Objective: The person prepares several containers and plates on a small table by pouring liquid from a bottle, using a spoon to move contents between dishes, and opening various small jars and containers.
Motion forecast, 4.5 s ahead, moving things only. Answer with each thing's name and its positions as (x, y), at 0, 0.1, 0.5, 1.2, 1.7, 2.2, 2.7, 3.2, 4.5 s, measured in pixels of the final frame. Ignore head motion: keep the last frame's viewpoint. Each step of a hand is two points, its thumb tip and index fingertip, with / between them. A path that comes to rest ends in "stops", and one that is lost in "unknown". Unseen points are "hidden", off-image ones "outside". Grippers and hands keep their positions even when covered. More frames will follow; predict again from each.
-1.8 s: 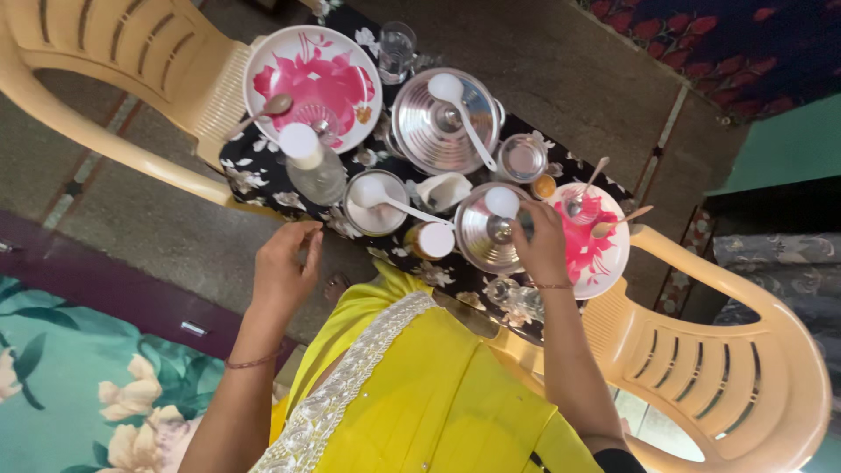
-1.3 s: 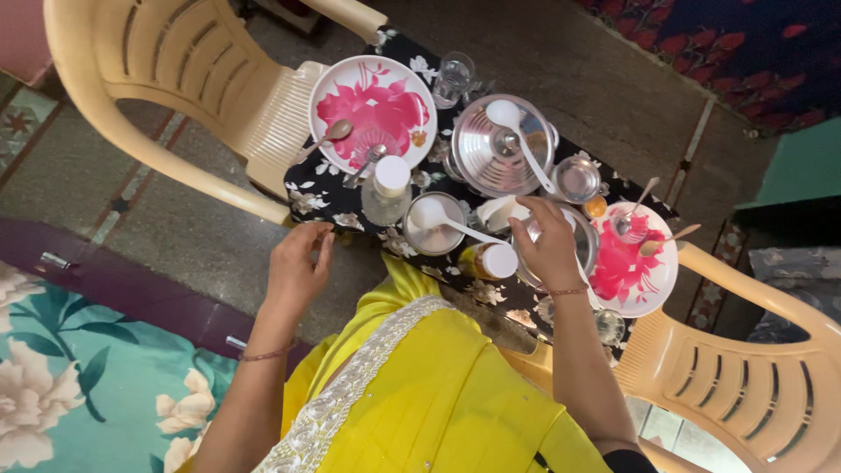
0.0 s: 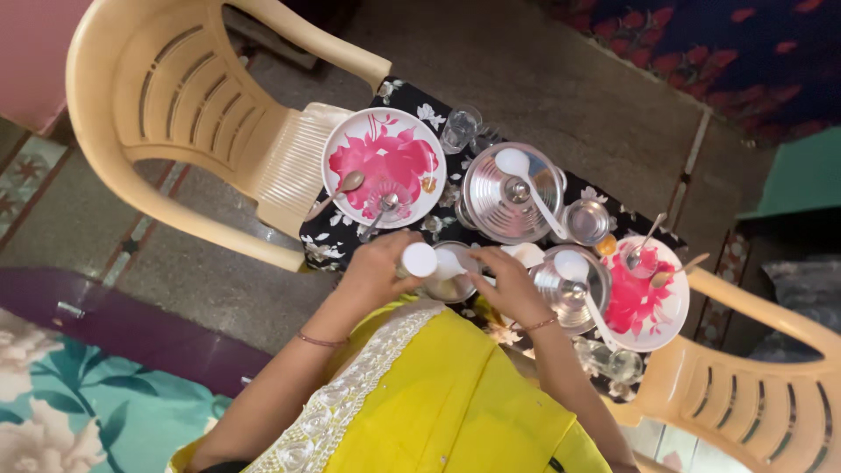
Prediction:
dull metal spoon: (342, 189) (342, 189) (342, 189) (342, 189) (342, 189) (342, 189) (342, 189) (353, 189) (362, 196)
left hand: (424, 279)/(418, 240) (421, 278)/(421, 239) (408, 276)/(424, 237) (395, 270)/(421, 227) (373, 206)/(374, 194) (387, 224)/(390, 216) (388, 217)/(390, 216) (332, 206)/(329, 208) (344, 220)/(345, 227)
right hand: (469, 276)/(469, 254) (466, 264)/(469, 241) (457, 237)/(465, 217) (429, 267)/(442, 235) (447, 230)/(453, 215) (417, 213)/(422, 192) (421, 207)/(427, 183) (453, 243)/(457, 228) (450, 265)/(450, 249)

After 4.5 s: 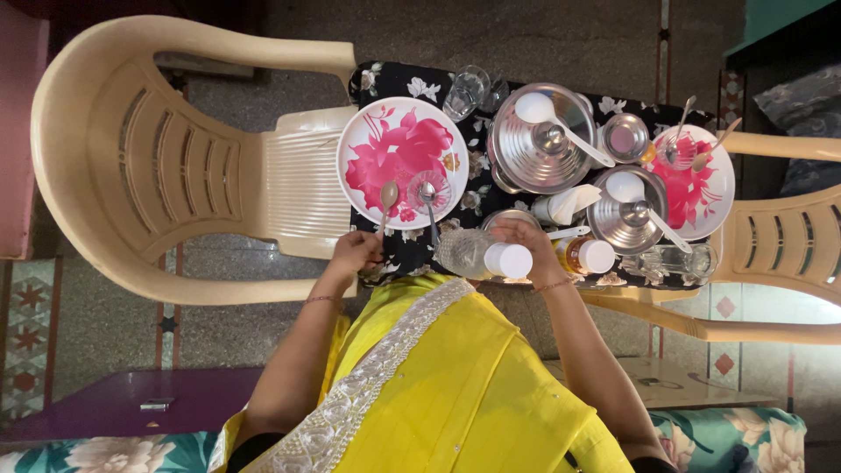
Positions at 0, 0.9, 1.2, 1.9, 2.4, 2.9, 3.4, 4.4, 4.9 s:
left hand: (377, 237)/(379, 243) (358, 200)/(350, 186) (358, 200)/(351, 185) (358, 201)/(351, 182) (364, 174)/(330, 148) (451, 121)/(438, 73) (467, 108)/(461, 64) (447, 127)/(437, 69) (396, 236)/(371, 203)
right hand: (507, 239)/(498, 223) (509, 246)/(510, 224) (506, 251)/(507, 223) (509, 251)/(508, 227) (528, 241)/(527, 225) (574, 242)/(575, 223) (616, 230)/(618, 212) (574, 98)/(569, 76) (488, 91)/(481, 74)

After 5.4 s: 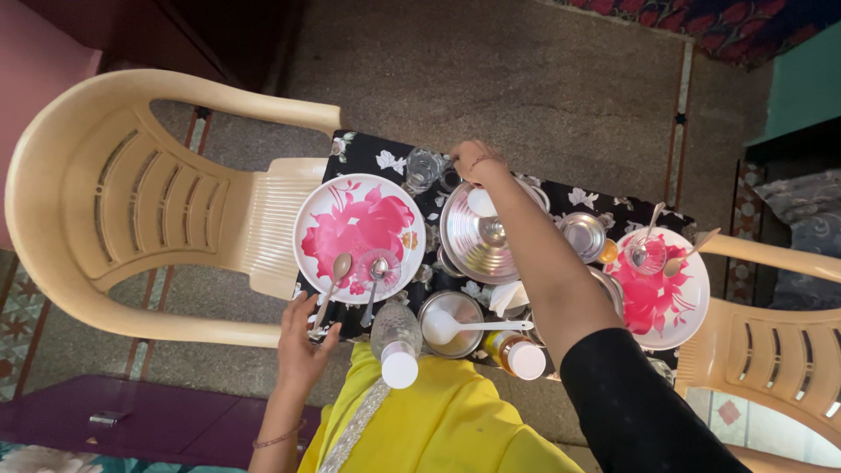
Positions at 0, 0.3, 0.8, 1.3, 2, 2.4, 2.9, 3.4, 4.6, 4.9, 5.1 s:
left hand: (337, 327)/(312, 298) (338, 326)/(317, 296) (339, 295)/(325, 262) (363, 284)/(363, 250) (334, 284)/(316, 241) (404, 420)/(390, 384) (563, 440)/(557, 391) (563, 414)/(536, 350) (560, 425)/(538, 362) (487, 391)/(489, 375) (478, 364)/(481, 350)
right hand: (459, 164)/(450, 157) (459, 155)/(457, 137) (596, 279)/(603, 259) (578, 372)/(597, 355) (588, 395)/(605, 377) (638, 359)/(645, 340) (609, 307)/(615, 288) (606, 292)/(601, 277) (623, 294)/(627, 275) (586, 363)/(589, 331) (533, 399)/(531, 358)

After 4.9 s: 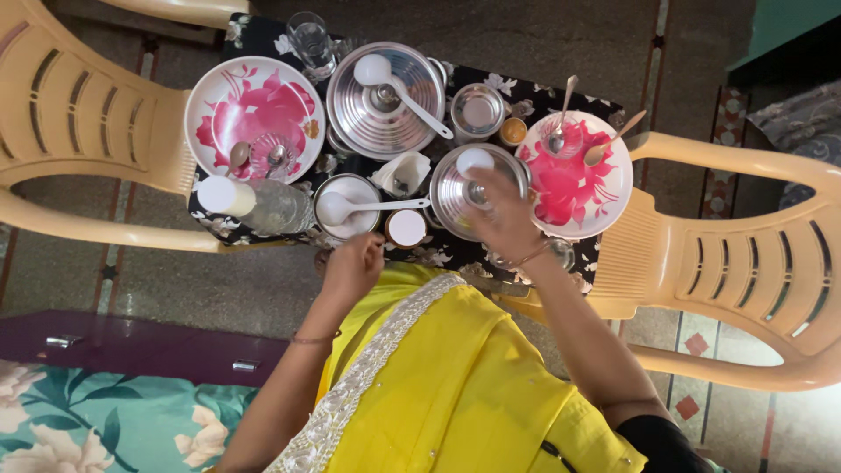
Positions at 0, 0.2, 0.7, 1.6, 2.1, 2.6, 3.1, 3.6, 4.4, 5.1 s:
left hand: (384, 258)/(388, 245) (370, 226)/(372, 212) (371, 216)/(375, 213) (383, 202)/(365, 171) (389, 199)/(375, 163) (389, 199)/(373, 160) (366, 221)/(352, 188) (364, 237)/(345, 203) (356, 241)/(338, 206) (363, 198)/(346, 174)
right hand: (466, 209)/(469, 177) (413, 248)/(410, 206) (408, 255)/(397, 219) (434, 183)/(432, 144) (429, 196)/(425, 162) (431, 196)/(432, 158) (464, 138)/(482, 70) (452, 143)/(464, 86) (455, 146)/(457, 83) (439, 131)/(430, 106)

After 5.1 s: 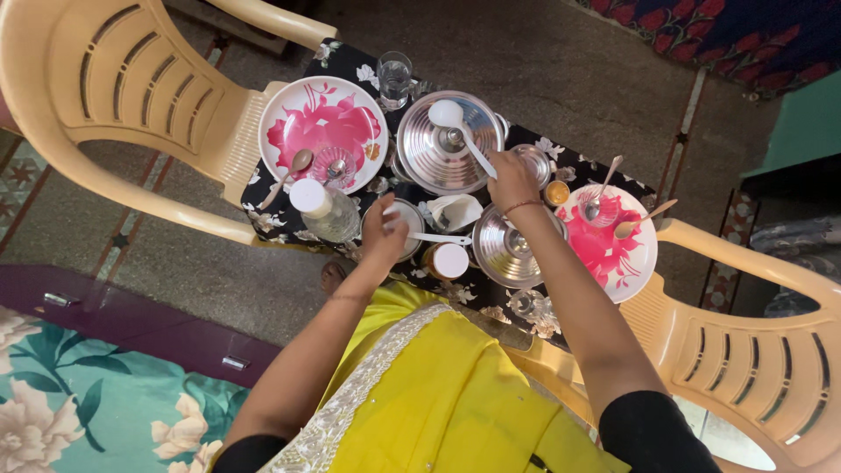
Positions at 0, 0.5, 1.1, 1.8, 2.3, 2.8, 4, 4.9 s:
left hand: (404, 225)/(394, 199) (408, 175)/(397, 162) (417, 184)/(410, 174) (404, 207)/(399, 193) (485, 307)/(491, 281) (489, 315)/(487, 290) (496, 312)/(494, 282) (484, 323)/(486, 298)
right hand: (491, 179)/(488, 155) (500, 176)/(488, 159) (503, 183)/(492, 163) (543, 238)/(545, 214) (577, 249)/(581, 231) (567, 243)/(566, 223) (577, 248)/(584, 227) (521, 326)/(524, 318)

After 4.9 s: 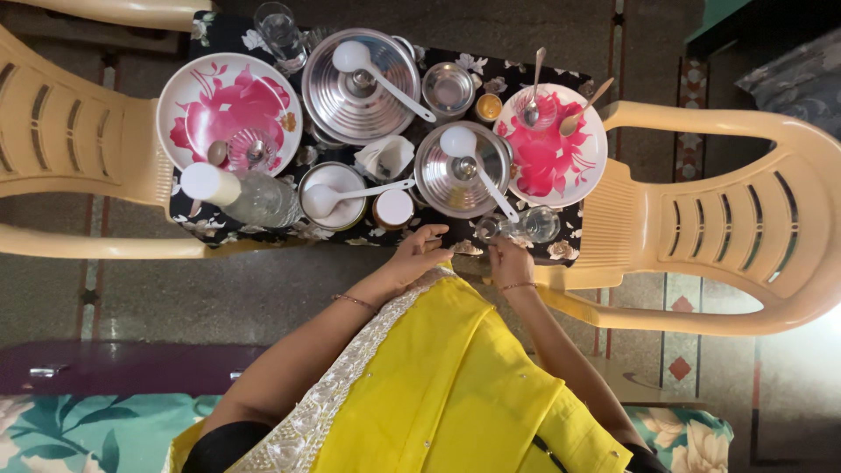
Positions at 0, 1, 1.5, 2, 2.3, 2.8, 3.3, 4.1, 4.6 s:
left hand: (448, 254)/(446, 230) (420, 277)/(421, 252) (407, 282)/(409, 261) (387, 292)/(390, 271) (375, 290)/(378, 269) (357, 285)/(360, 264) (359, 284)/(362, 265) (358, 267)/(345, 238) (516, 277)/(532, 249)
right hand: (490, 248)/(491, 240) (548, 229)/(559, 215) (526, 223)/(570, 199) (530, 221)/(565, 196) (520, 213)/(568, 188) (387, 213)/(395, 175) (397, 208)/(395, 189) (583, 201)/(587, 194) (585, 199)/(591, 193)

